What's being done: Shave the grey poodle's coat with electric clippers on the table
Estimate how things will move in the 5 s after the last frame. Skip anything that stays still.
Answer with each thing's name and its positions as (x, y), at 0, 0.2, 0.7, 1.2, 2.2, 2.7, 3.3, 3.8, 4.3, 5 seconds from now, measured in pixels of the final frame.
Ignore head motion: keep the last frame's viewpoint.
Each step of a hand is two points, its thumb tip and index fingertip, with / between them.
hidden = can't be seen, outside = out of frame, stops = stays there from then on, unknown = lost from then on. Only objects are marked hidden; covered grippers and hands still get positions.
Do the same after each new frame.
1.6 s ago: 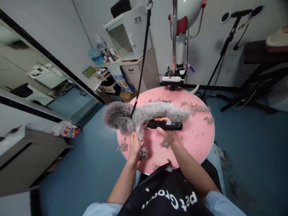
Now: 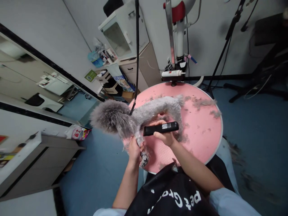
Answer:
black and white electric clippers: (161, 128) (155, 130) (154, 133) (155, 126) (150, 136) (148, 140) (152, 151) (143, 157) (145, 158) (156, 145)
grey poodle: (137, 117) (136, 117) (135, 118) (132, 122) (135, 126) (134, 125) (133, 125) (130, 127) stops
left hand: (139, 136)/(140, 141) (139, 137)/(139, 144) (135, 138)/(136, 148) (135, 138)/(139, 146) (140, 154)/(138, 165) (136, 156)/(138, 171) (133, 162)/(130, 182) (131, 165)/(128, 185) (131, 165)/(128, 186) (137, 156)/(143, 167)

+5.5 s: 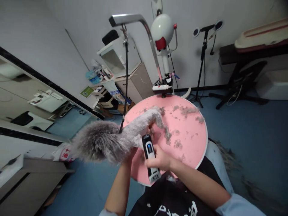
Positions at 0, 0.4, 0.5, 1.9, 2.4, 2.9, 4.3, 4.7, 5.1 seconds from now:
black and white electric clippers: (151, 157) (164, 137) (160, 150) (162, 96) (138, 112) (166, 103) (160, 131) (164, 128) (158, 125)
grey poodle: (128, 132) (131, 129) (132, 128) (91, 79) (75, 72) (87, 76) (87, 72) (83, 76) (78, 81)
right hand: (144, 165)/(149, 160) (157, 134)/(158, 134) (152, 149)/(156, 144) (137, 110)/(143, 97) (131, 122)/(133, 117) (132, 110)/(138, 98) (149, 129)/(144, 120) (150, 127)/(144, 120) (145, 128)/(138, 121)

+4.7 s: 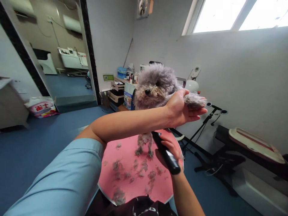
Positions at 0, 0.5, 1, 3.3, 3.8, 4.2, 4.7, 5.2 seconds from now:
black and white electric clippers: (166, 152) (163, 149) hidden (144, 164) (145, 160) (144, 161) (155, 165) (149, 160)
grey poodle: (154, 102) (149, 101) (150, 101) hidden hidden (150, 140) (154, 139) (153, 140)

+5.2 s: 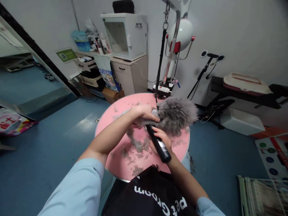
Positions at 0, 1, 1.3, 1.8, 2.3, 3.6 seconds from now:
black and white electric clippers: (158, 143) (153, 150) (150, 150) (161, 137) (156, 143) (143, 145)
grey poodle: (155, 118) (149, 123) (148, 123) (149, 122) (150, 124) (148, 123)
left hand: (159, 122)/(153, 115) (153, 121)/(149, 116) (152, 122)/(149, 119) (161, 122)/(154, 115) (165, 119)/(153, 115) (159, 117)/(147, 116)
right hand: (151, 142)/(154, 137) (147, 144)/(147, 140) (146, 144)/(144, 140) (155, 138)/(157, 131) (151, 144)/(154, 137) (147, 144)/(143, 138)

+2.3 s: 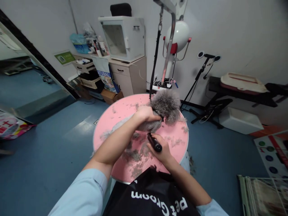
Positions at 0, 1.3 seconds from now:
black and white electric clippers: (154, 142) (141, 145)
left hand: (163, 118)/(151, 115) (157, 116)/(145, 116)
right hand: (149, 144)/(152, 136) (146, 143)/(142, 138)

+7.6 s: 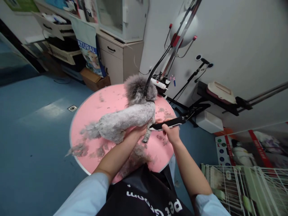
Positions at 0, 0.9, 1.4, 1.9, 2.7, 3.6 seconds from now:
black and white electric clippers: (167, 124) (153, 118) (152, 120) (147, 132) (167, 114) (155, 125)
left hand: (153, 117)/(156, 120) (153, 129)/(153, 132) unknown
right hand: (162, 125)/(164, 123) (148, 126)/(152, 123) (146, 127)/(149, 125) (148, 136)/(149, 131) (158, 121)/(162, 122) (148, 128)/(152, 125)

